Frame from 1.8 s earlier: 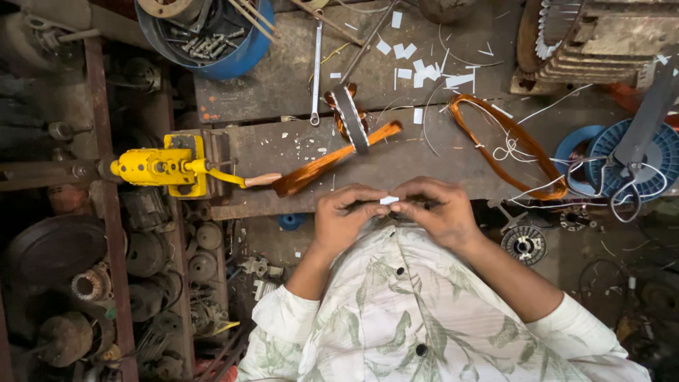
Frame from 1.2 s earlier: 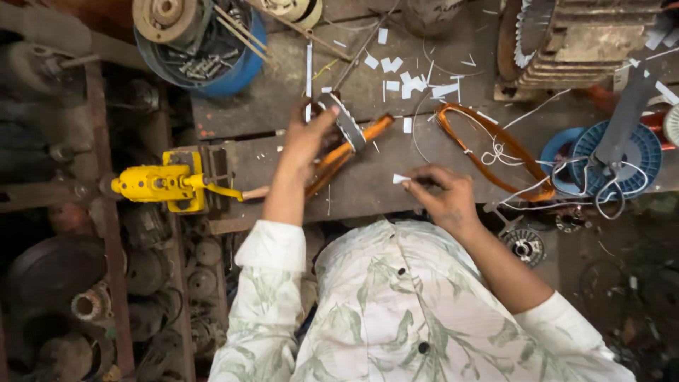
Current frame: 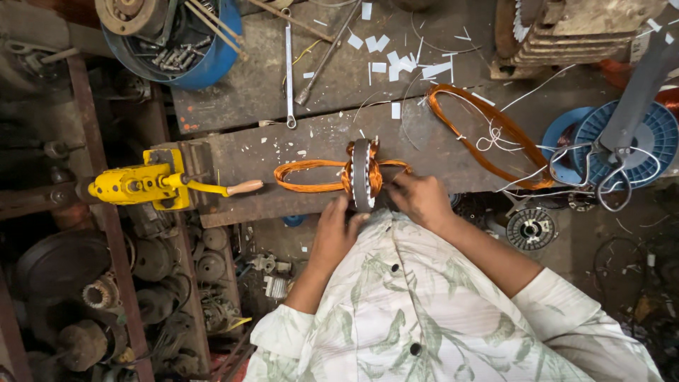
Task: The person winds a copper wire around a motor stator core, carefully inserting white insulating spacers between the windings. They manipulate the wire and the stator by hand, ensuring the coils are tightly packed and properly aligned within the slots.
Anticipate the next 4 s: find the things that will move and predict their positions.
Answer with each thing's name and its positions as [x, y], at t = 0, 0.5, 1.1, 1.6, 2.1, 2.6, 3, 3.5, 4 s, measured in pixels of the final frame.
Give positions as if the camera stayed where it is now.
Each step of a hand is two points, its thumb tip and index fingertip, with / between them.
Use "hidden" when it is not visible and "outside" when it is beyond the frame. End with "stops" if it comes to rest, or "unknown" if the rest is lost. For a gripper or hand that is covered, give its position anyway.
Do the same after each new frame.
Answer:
stator core with copper windings: [362, 174] [365, 173] [366, 169] [373, 166] [367, 167] [363, 177] [358, 185] [357, 184] [351, 184]
copper wire coil: [324, 175] [325, 173] [327, 175] [329, 187] [316, 194] [294, 197] [293, 192] [294, 190] [289, 187]
left hand: [366, 216]/[350, 193] [366, 214]/[352, 191] [371, 211]/[349, 181] [331, 213]/[325, 198] [319, 219]/[309, 194] [352, 168]/[354, 143] [356, 173]/[356, 150] [357, 171]/[355, 147] [362, 174]/[352, 149]
right hand: [389, 191]/[389, 179] [391, 197]/[390, 175] [380, 208]/[380, 193] [378, 211]/[385, 193] [377, 213]/[385, 194] [402, 188]/[397, 165] [373, 180]/[371, 164] [383, 173]/[388, 170] [374, 173]/[376, 167]

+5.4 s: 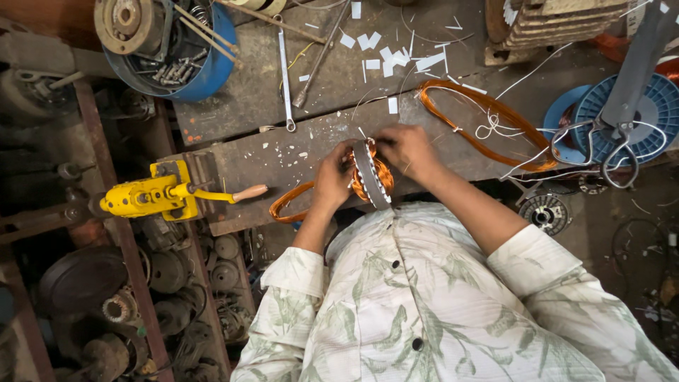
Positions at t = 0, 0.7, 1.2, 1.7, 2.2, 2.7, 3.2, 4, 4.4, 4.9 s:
stator core with copper windings: [369, 174] [367, 174] [370, 169] [383, 169] [400, 164] [396, 167] [389, 168] [384, 173] [379, 162] [364, 159]
copper wire coil: [297, 201] [294, 202] [309, 197] [318, 196] [330, 193] [353, 186] [350, 189] [371, 200] [367, 195] [359, 190]
left hand: [357, 163]/[356, 141] [351, 163]/[349, 141] [356, 198]/[358, 187] [336, 214]/[329, 204] [356, 213]/[351, 192] [339, 214]/[345, 217] [369, 169]/[371, 157] [368, 173]/[366, 163] [366, 171]/[358, 151] [357, 165]/[354, 151]
right hand: [378, 146]/[375, 136] [387, 169]/[379, 150] [389, 176]/[383, 158] [390, 193]/[384, 161] [401, 186]/[396, 157] [393, 189]/[394, 155] [393, 178]/[389, 168] [387, 173]/[386, 149] [394, 162]/[387, 146] [387, 159]/[383, 143]

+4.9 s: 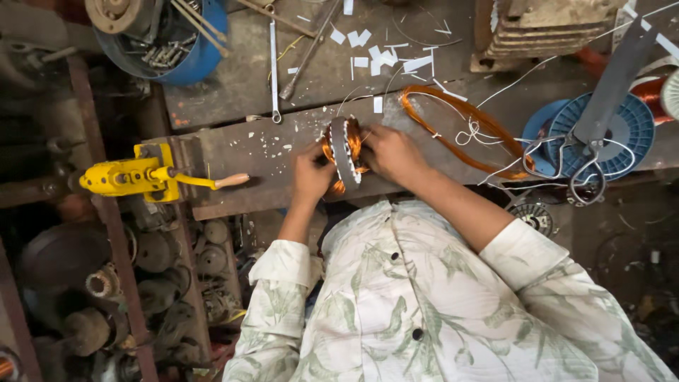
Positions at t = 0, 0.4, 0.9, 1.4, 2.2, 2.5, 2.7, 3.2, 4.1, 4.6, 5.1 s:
stator core with copper windings: [344, 154] [340, 150] [349, 153] [345, 157] [341, 166] [345, 166] [346, 170] [344, 171] [339, 168] [341, 161] [338, 168]
copper wire coil: [337, 184] [336, 182] [336, 185] [336, 187] [327, 181] [333, 180] [317, 167] [309, 165] [312, 151] stops
left hand: [337, 159]/[335, 145] [335, 158]/[331, 141] [336, 157]/[328, 140] [330, 168]/[329, 158] [346, 156]/[342, 126] [329, 156]/[316, 128] [331, 192]/[327, 165] [339, 198]/[341, 173] [332, 182]/[340, 164] [329, 172]/[336, 161] [329, 181]/[334, 162]
right hand: [365, 154]/[362, 139] [363, 152]/[358, 137] [369, 154]/[362, 129] [368, 159]/[360, 132] [363, 145]/[360, 134] [369, 172]/[363, 154] [372, 182]/[361, 159] [366, 177]/[362, 164] [366, 181]/[366, 164] [361, 175]/[359, 162] [359, 186]/[362, 171]

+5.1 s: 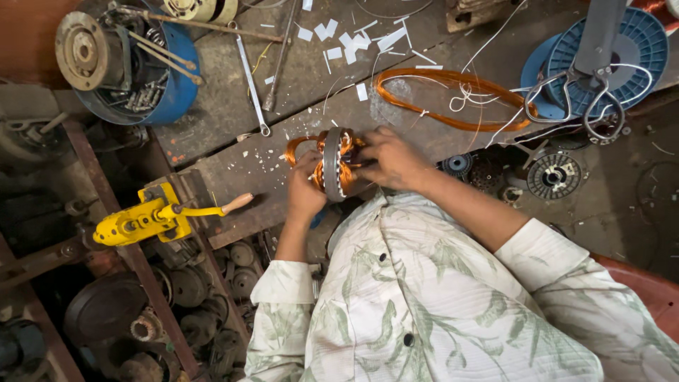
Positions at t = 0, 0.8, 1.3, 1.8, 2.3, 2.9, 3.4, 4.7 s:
stator core with copper windings: [335, 163] [334, 161] [336, 158] [340, 161] [344, 160] [373, 155] [370, 146] [357, 125]
copper wire coil: [304, 151] [297, 153] [303, 153] [304, 156] [305, 154] [327, 164] [334, 158] [339, 125]
left hand: [330, 179]/[330, 159] [335, 174]/[326, 161] [324, 175]/[326, 159] [330, 185]/[327, 167] [335, 186]/[331, 176] [323, 177]/[326, 153] [342, 169]/[295, 132] [343, 136]/[333, 124]
right hand: [361, 177]/[360, 162] [363, 173]/[357, 158] [366, 169]/[361, 155] [369, 175]/[358, 147] [368, 162]/[368, 148] [387, 165]/[375, 146] [393, 162]/[377, 147] [374, 122]/[380, 108]

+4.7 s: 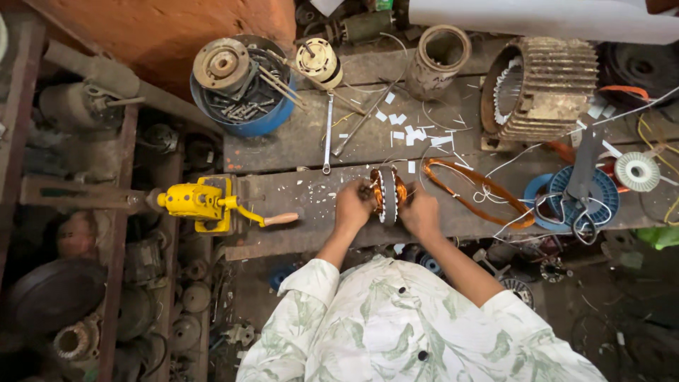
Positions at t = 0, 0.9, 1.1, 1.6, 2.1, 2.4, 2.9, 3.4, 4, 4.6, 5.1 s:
stator core with copper windings: [387, 195] [388, 205] [389, 205] [390, 212] [391, 208] [393, 205] [402, 203] [400, 203] [400, 200] [390, 203] [387, 205]
copper wire coil: [372, 191] [377, 202] [379, 200] [379, 214] [378, 209] [378, 205] [397, 221] [397, 222] [396, 220] [387, 222] [384, 220]
left hand: [374, 200]/[370, 188] [375, 208]/[374, 195] [377, 207]/[372, 196] [377, 216]/[375, 203] [378, 219]/[375, 208] [380, 216]/[377, 201] [378, 213]/[377, 201] [380, 216]/[375, 204] [376, 214]/[370, 197] [366, 208]/[365, 200] [365, 214]/[365, 205]
right hand: [400, 199]/[407, 190] [395, 210]/[395, 192] [400, 212]/[396, 194] [395, 214]/[398, 196] [408, 215]/[406, 202] [404, 212]/[403, 190] [403, 216]/[401, 197] [401, 211]/[395, 196] [405, 211]/[398, 194] [396, 215]/[394, 205] [392, 218]/[386, 200]

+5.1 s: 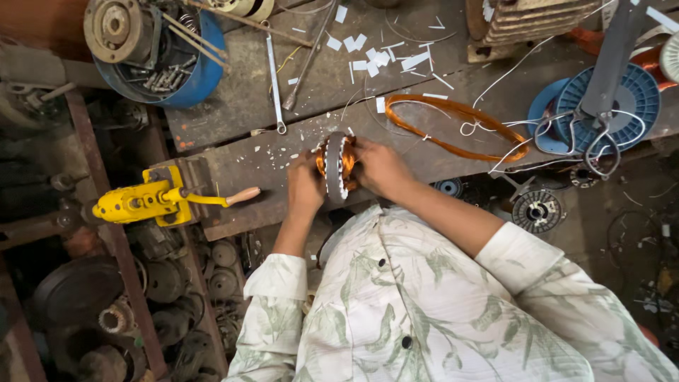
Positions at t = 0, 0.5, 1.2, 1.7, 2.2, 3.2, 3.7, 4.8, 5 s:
stator core with copper windings: [336, 167] [336, 164] [342, 162] [342, 166] [341, 158] [341, 158] [333, 153] [336, 149] [336, 147]
copper wire coil: [348, 175] [347, 167] [355, 167] [357, 166] [357, 165] [355, 163] [355, 162] [352, 167] [351, 166]
left hand: [330, 170]/[328, 159] [331, 172]/[326, 155] [339, 153]/[340, 124] [345, 161]/[341, 131] [314, 157]/[310, 120] [370, 165]/[370, 154] [355, 167]/[313, 129] [347, 159]/[332, 135] [346, 158]/[328, 133]
right hand: [361, 168]/[350, 149] [359, 163]/[352, 141] [359, 148]/[362, 143] [389, 91]/[390, 84] [381, 61]/[378, 48] [386, 165]/[387, 152] [380, 156]/[384, 149] [360, 157]/[360, 143] [359, 159]/[359, 139]

